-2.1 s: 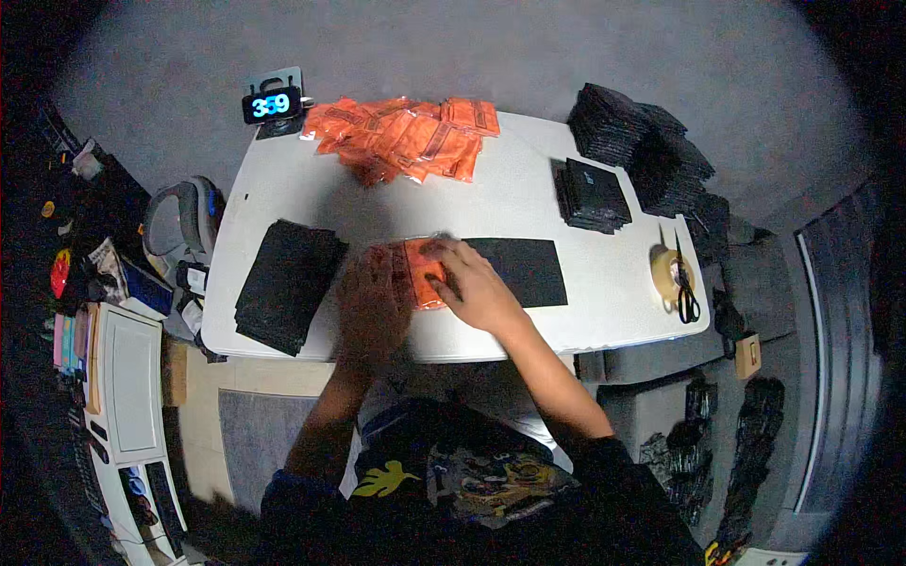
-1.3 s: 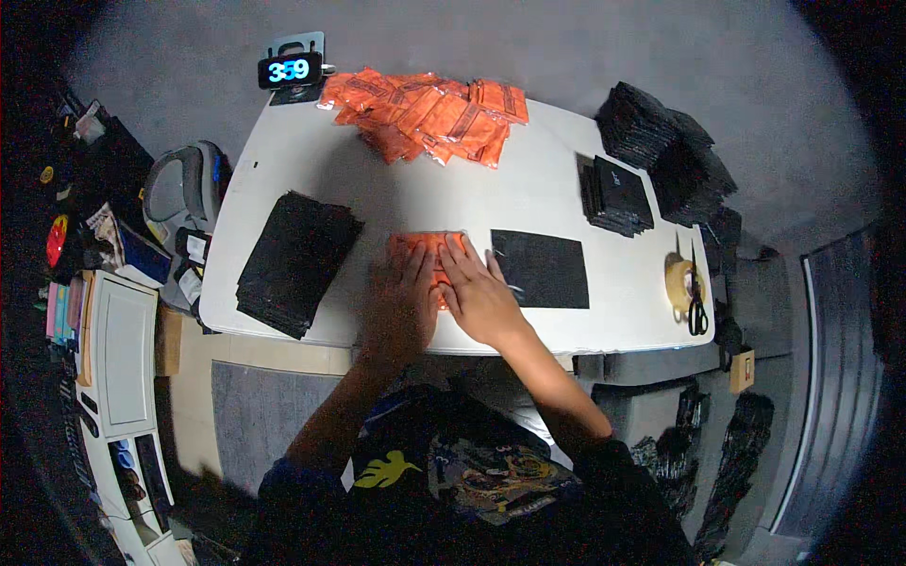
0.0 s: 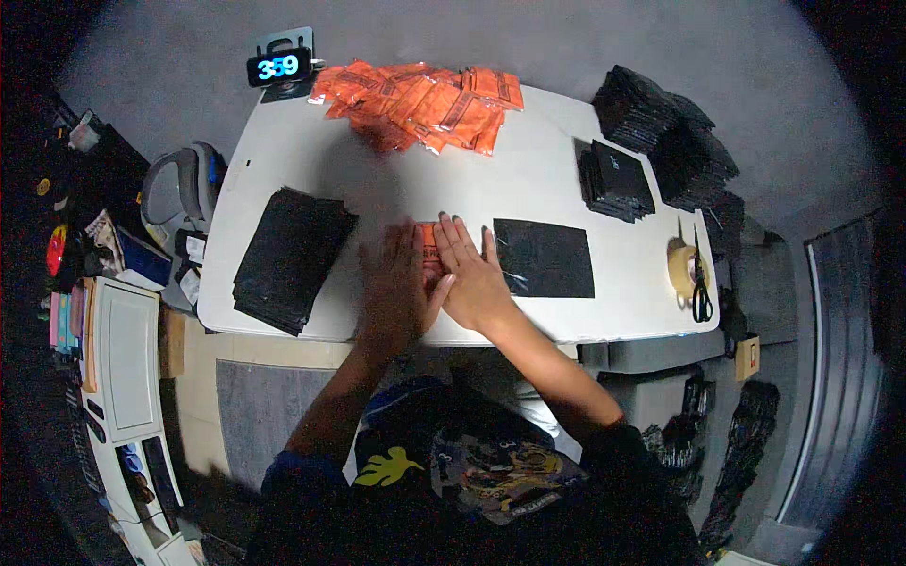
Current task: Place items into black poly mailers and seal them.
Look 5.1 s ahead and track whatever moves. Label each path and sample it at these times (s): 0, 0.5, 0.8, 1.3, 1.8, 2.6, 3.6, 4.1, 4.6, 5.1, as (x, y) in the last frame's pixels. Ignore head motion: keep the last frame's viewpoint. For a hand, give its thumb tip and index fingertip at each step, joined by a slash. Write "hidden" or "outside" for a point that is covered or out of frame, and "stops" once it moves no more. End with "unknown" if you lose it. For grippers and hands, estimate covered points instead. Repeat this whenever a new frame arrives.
black poly mailer: (544, 259) (544, 259) (550, 264) (553, 264) (555, 264) (556, 265) (548, 257) (553, 254) (557, 253) (543, 239)
left hand: (449, 278)/(414, 230) (424, 273)/(417, 236) (448, 274)/(458, 240) (434, 263)/(419, 232) (435, 262)/(421, 233) (517, 246)/(507, 245) (503, 237)/(495, 224) (526, 284)/(528, 228) (519, 270)/(520, 226) (507, 262)/(499, 233)
right hand: (445, 274)/(445, 223) (482, 274)/(495, 235) (496, 269)/(519, 245) (506, 264)/(518, 254) (524, 263)/(523, 249) (525, 262)/(531, 243) (542, 242)/(551, 251) (538, 234)/(542, 249) (521, 265)/(532, 265) (539, 269)/(548, 268)

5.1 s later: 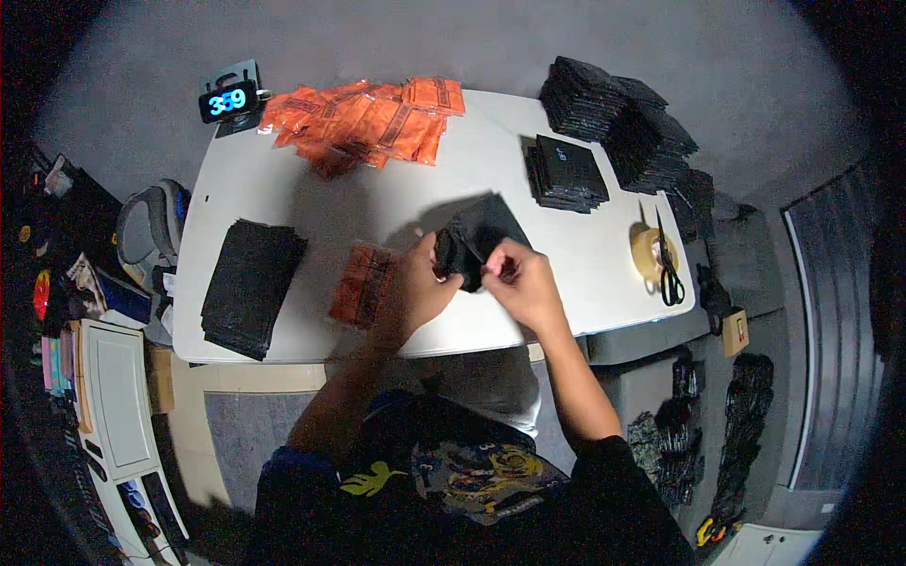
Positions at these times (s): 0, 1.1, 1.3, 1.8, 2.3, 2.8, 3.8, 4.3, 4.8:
orange plastic packet: (368, 289) (368, 289) (368, 289) (395, 295) (386, 289) (399, 277) (416, 297) (419, 294) (410, 282)
black poly mailer: (481, 242) (492, 257) (493, 257) (487, 257) (491, 260) (488, 260) (489, 259) (500, 262) (483, 248)
left hand: (457, 269)/(446, 241) (466, 240)/(465, 233) (440, 249)/(436, 218) (419, 307)/(423, 259) (390, 268)/(378, 245) (390, 243)/(377, 237) (425, 258)/(424, 249) (401, 271)/(383, 256) (408, 279)/(401, 265)
right hand: (487, 272)/(496, 270) (481, 250)/(489, 252) (482, 247)/(490, 249) (469, 250)/(480, 252) (463, 250)/(474, 253) (454, 256)/(465, 259) (439, 258)/(448, 255) (437, 263)/(447, 260) (441, 253)/(451, 254)

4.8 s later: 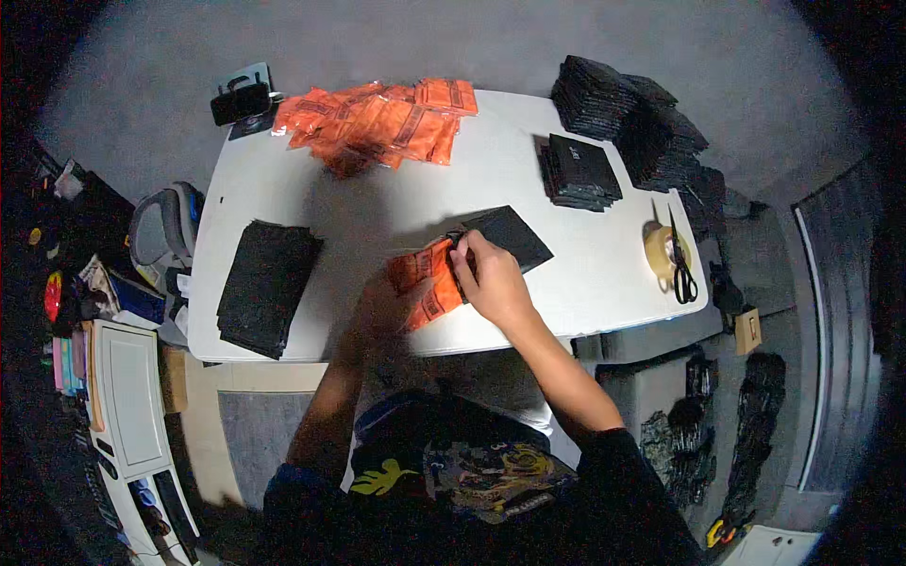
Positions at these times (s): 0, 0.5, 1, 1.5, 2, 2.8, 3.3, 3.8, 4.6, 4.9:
orange plastic packet: (428, 282) (441, 283) (430, 276) (429, 266) (440, 268) (419, 258) (479, 220) (467, 216) (464, 238) hidden
black poly mailer: (500, 248) (511, 251) (490, 230) (486, 228) (495, 238) (465, 228) (484, 212) (477, 221) (475, 244) (474, 245)
left hand: (425, 278)/(418, 264) (421, 273)/(425, 265) (416, 257)/(428, 250) (431, 266)/(431, 257) (435, 264)/(436, 261) (428, 248)/(423, 244) (437, 236)/(439, 198) (445, 245)/(458, 224) (429, 277)/(456, 250) (439, 269)/(447, 250)
right hand: (458, 252)/(468, 253) (461, 251)/(472, 252) (458, 255)/(467, 257) (464, 244)/(477, 247) (467, 252)/(481, 258) (445, 263)/(458, 270) (491, 198)/(500, 215) (484, 196)/(499, 212) (474, 211)/(494, 219) (483, 214)/(502, 221)

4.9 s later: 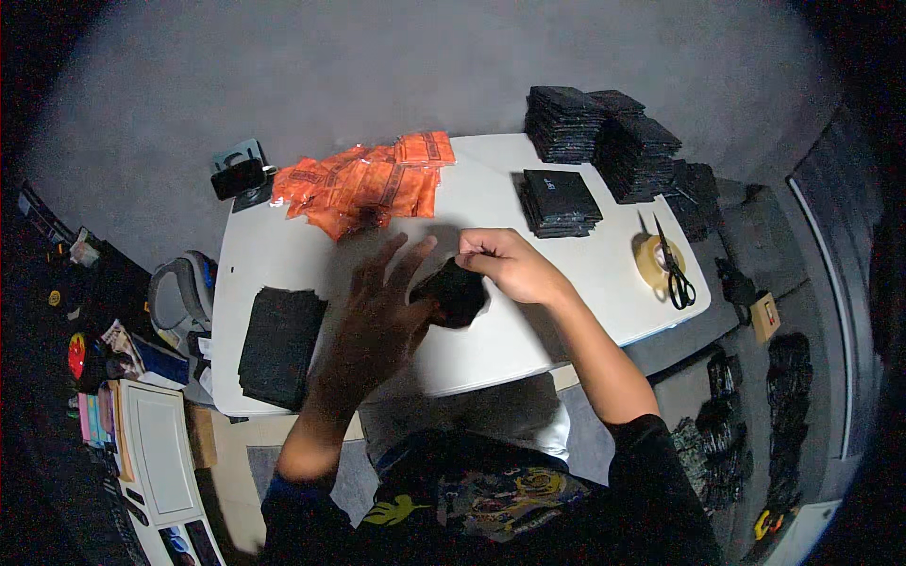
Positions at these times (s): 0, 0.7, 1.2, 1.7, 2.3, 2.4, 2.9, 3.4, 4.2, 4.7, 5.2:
black poly mailer: (453, 291) (474, 279) (484, 285) (463, 288) (450, 293) (468, 290) (446, 294) (442, 303) (448, 301) (430, 305) (430, 301)
left hand: (423, 318)/(427, 300) (433, 314)/(434, 298) (461, 314)/(448, 299) (418, 294)/(425, 274) (415, 293)/(428, 270) (415, 275)/(431, 250) (437, 312)/(434, 262) (432, 314)/(435, 280) (397, 308)/(397, 290) (405, 289)/(403, 261) (438, 340)/(417, 294)
right hand: (457, 262)/(475, 265) (494, 258)/(477, 223) (503, 321)/(501, 293) (515, 297)/(518, 282) (498, 308)/(500, 293) (491, 313)/(497, 300) (463, 304)/(467, 283) (473, 300)/(473, 288) (496, 289)/(500, 276) (469, 284)/(459, 254) (432, 331)/(428, 283)

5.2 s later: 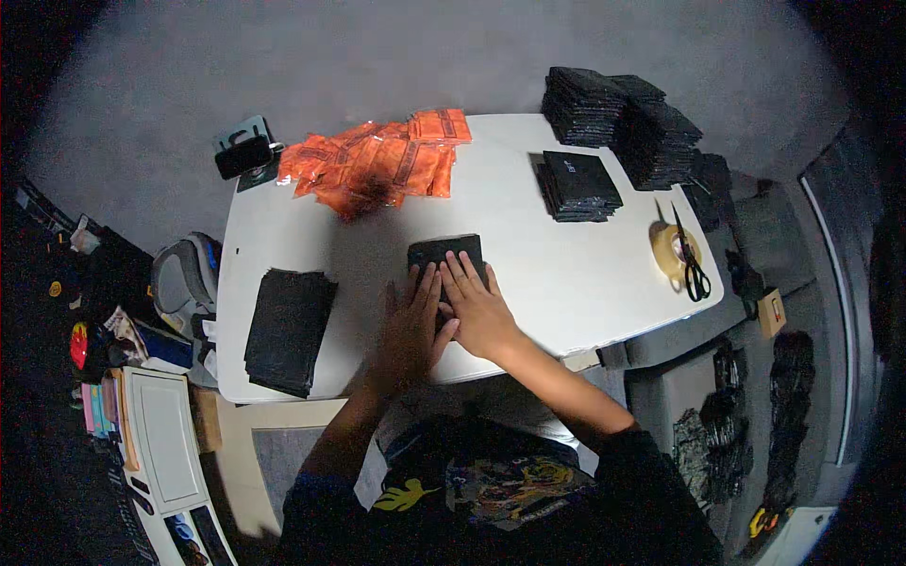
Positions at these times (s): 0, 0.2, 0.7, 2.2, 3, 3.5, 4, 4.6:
black poly mailer: (447, 283) (448, 283) (447, 283) (453, 274) (447, 221) (462, 287) (459, 291) (459, 305)
right hand: (448, 315)/(446, 264) (445, 313)/(447, 267) (446, 315)/(452, 267) (486, 254)/(492, 258) (489, 221)/(500, 218) (475, 303)/(470, 274) (459, 292)/(463, 248) (488, 377)/(484, 334)

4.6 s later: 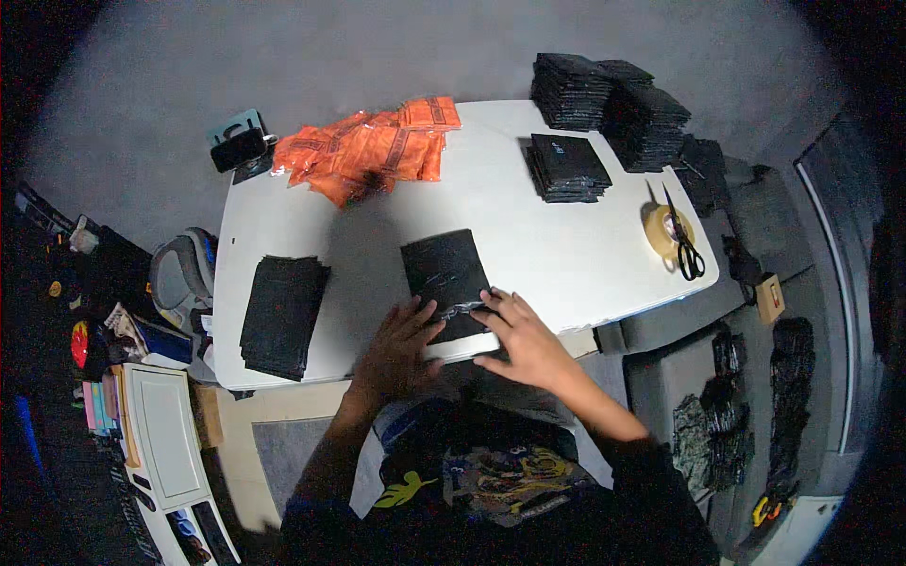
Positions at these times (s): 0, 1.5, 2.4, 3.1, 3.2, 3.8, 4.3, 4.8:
black poly mailer: (449, 286) (480, 223) (465, 230) (453, 251) (454, 231) (452, 242) (457, 275) (446, 273)
left hand: (436, 363)/(440, 324) (442, 278)/(437, 267) (427, 233)/(421, 243) (420, 237)/(413, 234) (424, 237)/(414, 231) (422, 215)/(414, 212) (414, 240)/(402, 228) (471, 311)/(440, 262)
right hand: (480, 357)/(474, 314) (506, 181)/(509, 183) (507, 204)/(504, 214) (491, 221)/(491, 229) (491, 222)/(491, 224) (492, 209)/(491, 220) (477, 234)/(481, 228) (453, 298)/(450, 256)

